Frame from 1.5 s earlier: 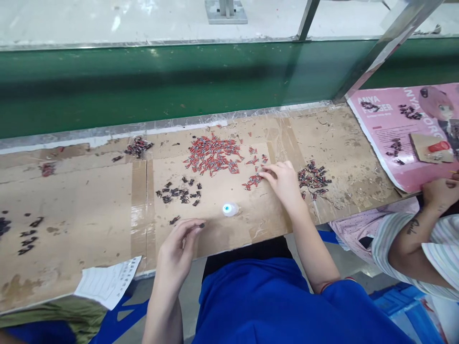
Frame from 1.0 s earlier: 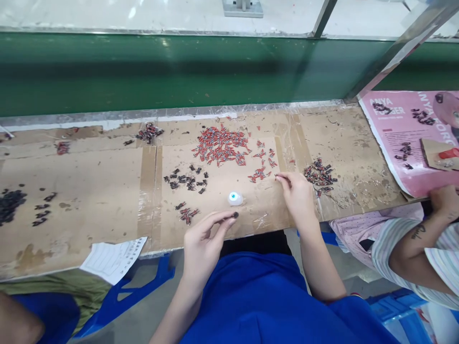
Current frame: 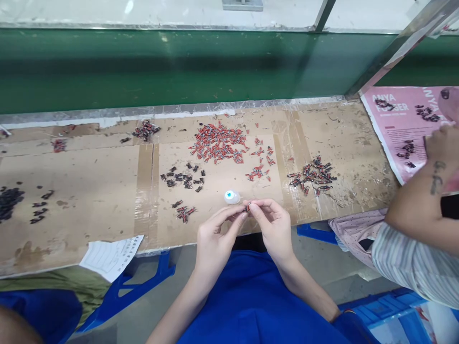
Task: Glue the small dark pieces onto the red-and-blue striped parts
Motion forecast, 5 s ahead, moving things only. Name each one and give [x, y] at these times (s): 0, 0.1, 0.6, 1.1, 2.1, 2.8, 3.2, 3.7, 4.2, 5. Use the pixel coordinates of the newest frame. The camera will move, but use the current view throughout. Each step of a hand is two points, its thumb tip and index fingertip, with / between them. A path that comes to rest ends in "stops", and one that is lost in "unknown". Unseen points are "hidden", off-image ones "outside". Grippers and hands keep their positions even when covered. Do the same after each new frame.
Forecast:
small glue bottle with blue tip: [232, 197] [232, 197] [232, 197] [232, 197] [241, 196] [268, 191] [256, 199] [254, 199] [253, 199] [234, 195]
small dark piece: hidden hidden hidden hidden [200, 184] [231, 201] [230, 202] [231, 201] [231, 202] [222, 207]
left hand: [246, 214]/[248, 209] [246, 213]/[247, 209] [248, 217]/[250, 211] [246, 214]/[245, 213] [201, 185]/[203, 185] [227, 203]/[231, 201] [225, 202]/[227, 201] [225, 203]/[227, 201] [225, 202]/[227, 202] [217, 208]/[224, 206]
right hand: [250, 205]/[250, 207] [249, 207]/[250, 208] [254, 208]/[254, 212] [247, 216]/[251, 208] [230, 202]/[234, 191] [260, 191]/[261, 187] [248, 197]/[247, 202] [247, 196]/[248, 205] [246, 196]/[246, 203] [236, 195]/[237, 191]

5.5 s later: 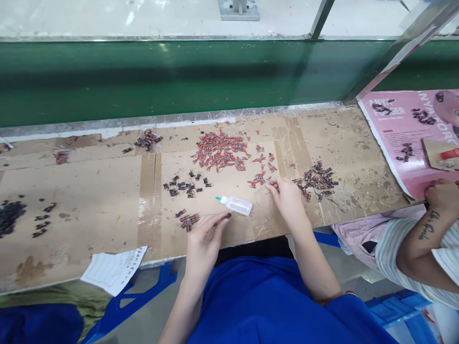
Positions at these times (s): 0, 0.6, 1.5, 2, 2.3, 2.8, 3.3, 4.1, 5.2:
small glue bottle with blue tip: [237, 204] [237, 204] [237, 204] [235, 204] [237, 202] [261, 198] [269, 198] [262, 204] [259, 204]
small dark piece: [229, 215] [237, 217] [232, 226] [180, 220] [182, 215] hidden hidden hidden hidden
red-and-blue striped part: [268, 183] [241, 211] [235, 226] [183, 221] [185, 217] hidden hidden hidden hidden
small dark piece: hidden hidden hidden hidden hidden [194, 193] [234, 215] [233, 209] [234, 209]
left hand: [226, 220]/[229, 214] [235, 221]/[236, 216] [237, 228]/[236, 225] [179, 222]/[178, 218] [179, 217]/[181, 213] [189, 194]/[196, 195] [234, 216]/[235, 215] [230, 211]/[231, 205] [230, 209]/[230, 205]
right hand: [267, 185]/[266, 186] [243, 213]/[240, 211] [234, 229]/[236, 222] [228, 210]/[233, 191] [232, 206]/[233, 196] [254, 204]/[262, 196] [271, 194]/[265, 193] [258, 202]/[258, 205] [256, 202]/[257, 207]

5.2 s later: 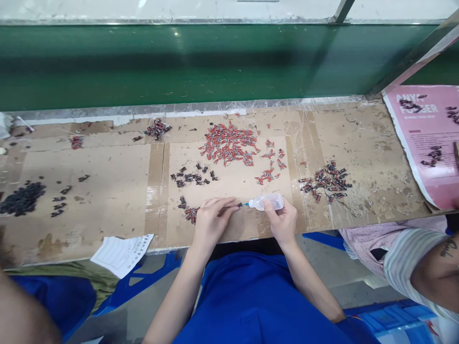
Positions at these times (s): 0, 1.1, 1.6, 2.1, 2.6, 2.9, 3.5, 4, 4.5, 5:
small glue bottle with blue tip: [266, 203] [253, 198] [251, 199] [251, 199] [251, 199] [251, 199] [251, 199] [251, 199] [251, 196] [275, 197]
small dark piece: [240, 204] [226, 204] [231, 213] [235, 218] [245, 221] [246, 224] [242, 226] [232, 226] hidden hidden
red-and-blue striped part: hidden hidden [279, 175] [279, 186] [251, 219] [248, 225] [246, 228] [236, 227] hidden hidden
left hand: [235, 205]/[236, 201] [221, 206]/[225, 205] [224, 214]/[229, 211] [227, 223]/[231, 222] [240, 228]/[243, 223] [242, 229]/[247, 226] [243, 228]/[242, 224] [232, 227]/[231, 224] [184, 207]/[186, 204] [195, 182]/[203, 182]
right hand: [263, 200]/[264, 205] [245, 210]/[255, 190] [278, 175]/[272, 178] [283, 189]/[275, 188] [252, 213]/[251, 217] [249, 216]/[253, 223] [246, 228]/[247, 221] [236, 227]/[239, 216] [244, 203]/[248, 187] [271, 206]/[273, 190]

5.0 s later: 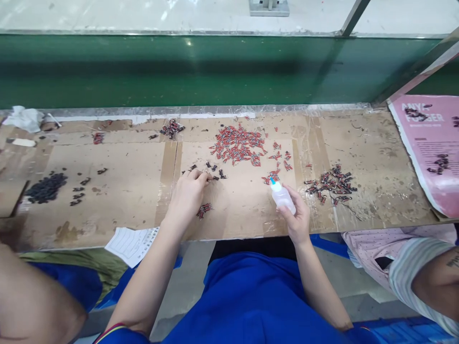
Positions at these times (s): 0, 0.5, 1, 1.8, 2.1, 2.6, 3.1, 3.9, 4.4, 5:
small glue bottle with blue tip: [282, 197] [290, 200] [275, 207] [270, 206] [271, 207] [272, 206] [256, 203] [258, 207] stops
small dark piece: [209, 177] [244, 205] [244, 208] [245, 208] [245, 209] [244, 209] [231, 209] [237, 212] [259, 225] [257, 231]
red-and-blue striped part: hidden hidden hidden hidden hidden hidden hidden [279, 176] [266, 226] [260, 230]
left hand: [205, 180]/[212, 181] [243, 207]/[245, 207] [240, 209]/[242, 205] [239, 209]/[242, 210] [239, 209]/[241, 210] [239, 209]/[241, 209] [226, 209]/[231, 210] [233, 216]/[239, 212] [252, 229]/[263, 223] [254, 234]/[260, 229]
right hand: [277, 205]/[280, 190] [289, 198]/[288, 198] [270, 204]/[269, 209] [265, 203]/[265, 209] [266, 205]/[265, 209] [267, 203]/[266, 209] [249, 209]/[259, 198] [283, 180]/[277, 178] [267, 231]/[256, 230] [259, 231]/[251, 232]

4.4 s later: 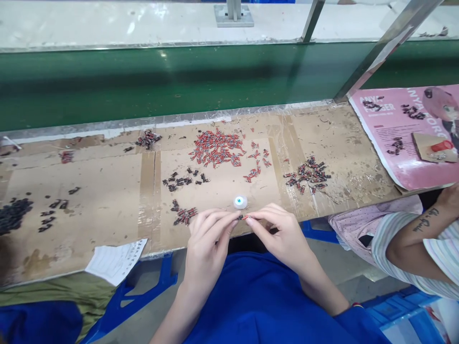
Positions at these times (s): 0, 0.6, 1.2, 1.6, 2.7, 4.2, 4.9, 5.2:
small glue bottle with blue tip: [240, 203] [240, 203] [240, 203] [240, 203] [263, 193] [254, 201] [252, 200] [258, 197]
small dark piece: [240, 217] [238, 223] [233, 230] hidden hidden hidden hidden hidden
red-and-blue striped part: [246, 217] [241, 222] [236, 230] hidden hidden hidden hidden hidden
left hand: [234, 221]/[243, 214] [236, 226]/[241, 221] [232, 230]/[236, 230] [180, 210]/[183, 208] [226, 206]/[230, 209] stops
right hand: [247, 221]/[237, 222] [241, 223]/[233, 225] [231, 234]/[233, 233] [241, 210]/[244, 199] [262, 193]/[261, 190] [251, 198]/[254, 205] [251, 198]/[254, 205] [257, 196]/[259, 200]

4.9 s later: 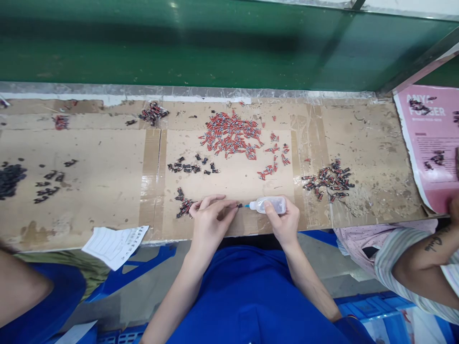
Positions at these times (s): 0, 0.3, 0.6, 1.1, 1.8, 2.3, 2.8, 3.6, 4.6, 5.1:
small glue bottle with blue tip: [268, 205] [274, 203] [259, 197] [258, 201] [258, 201] [258, 201] [258, 201] [257, 197] [275, 198] [267, 200]
small dark piece: [240, 204] [239, 205] [240, 208] [235, 209] [248, 212] [244, 222] [246, 226] hidden hidden hidden
red-and-blue striped part: hidden hidden hidden [287, 163] [257, 211] [248, 221] [250, 228] hidden hidden hidden
left hand: [233, 207]/[236, 207] [233, 207]/[237, 205] [233, 208]/[239, 209] [229, 212]/[232, 210] [243, 217]/[246, 213] [241, 226]/[249, 221] [245, 230]/[250, 227] [174, 174]/[182, 175] [238, 197]/[239, 198] [236, 197]/[235, 197]
right hand: [265, 202]/[266, 209] [273, 200]/[273, 204] [249, 203]/[263, 196] [290, 162]/[287, 159] [261, 213]/[255, 208] [250, 223]/[242, 219] [248, 235]/[250, 221] [251, 202]/[257, 194] [269, 196]/[273, 199] [262, 198]/[270, 204]

